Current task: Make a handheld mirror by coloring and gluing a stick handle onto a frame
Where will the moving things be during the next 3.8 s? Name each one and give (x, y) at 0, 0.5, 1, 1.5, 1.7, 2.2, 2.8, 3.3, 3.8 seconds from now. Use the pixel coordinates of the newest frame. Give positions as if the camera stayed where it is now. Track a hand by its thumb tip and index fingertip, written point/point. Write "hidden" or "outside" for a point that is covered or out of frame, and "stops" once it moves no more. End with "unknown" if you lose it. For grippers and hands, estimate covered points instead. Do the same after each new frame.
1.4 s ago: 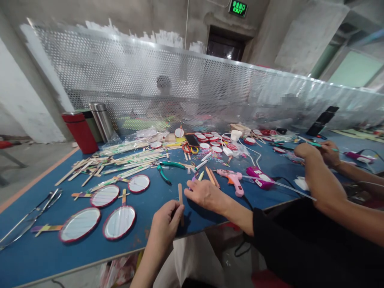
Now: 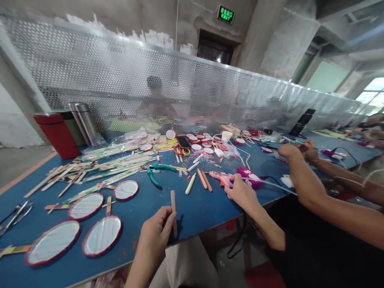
purple marker: (230, 189) (231, 180) (230, 181) (232, 195) (204, 193) (206, 195) (193, 203) (189, 203) (189, 203)
right hand: (228, 185)/(232, 179) (229, 181)/(232, 174) (228, 180)/(235, 177) (233, 180)/(224, 191) (219, 176)/(204, 186) (199, 187)/(195, 188) (183, 196)/(181, 195) stops

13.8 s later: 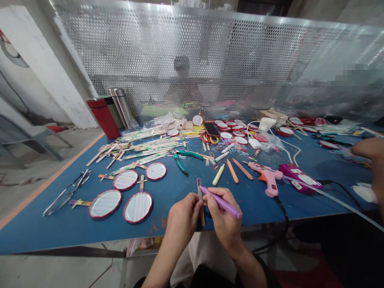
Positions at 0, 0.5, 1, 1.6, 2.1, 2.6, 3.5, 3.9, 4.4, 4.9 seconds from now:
purple marker: (220, 202) (221, 201) (222, 198) (222, 198) (239, 191) (241, 184) (239, 182) stops
pale yellow marker: (218, 174) (218, 174) (218, 174) (218, 174) (218, 174) (218, 174) (221, 204) (218, 202) stops
right hand: (209, 195)/(207, 192) (210, 194)/(208, 192) (212, 191)/(210, 189) (213, 192)/(210, 190) (231, 184)/(227, 179) (241, 176)/(232, 169) (215, 196)/(213, 195) (210, 195)/(208, 193) (212, 193)/(211, 194) (212, 193)/(210, 194)

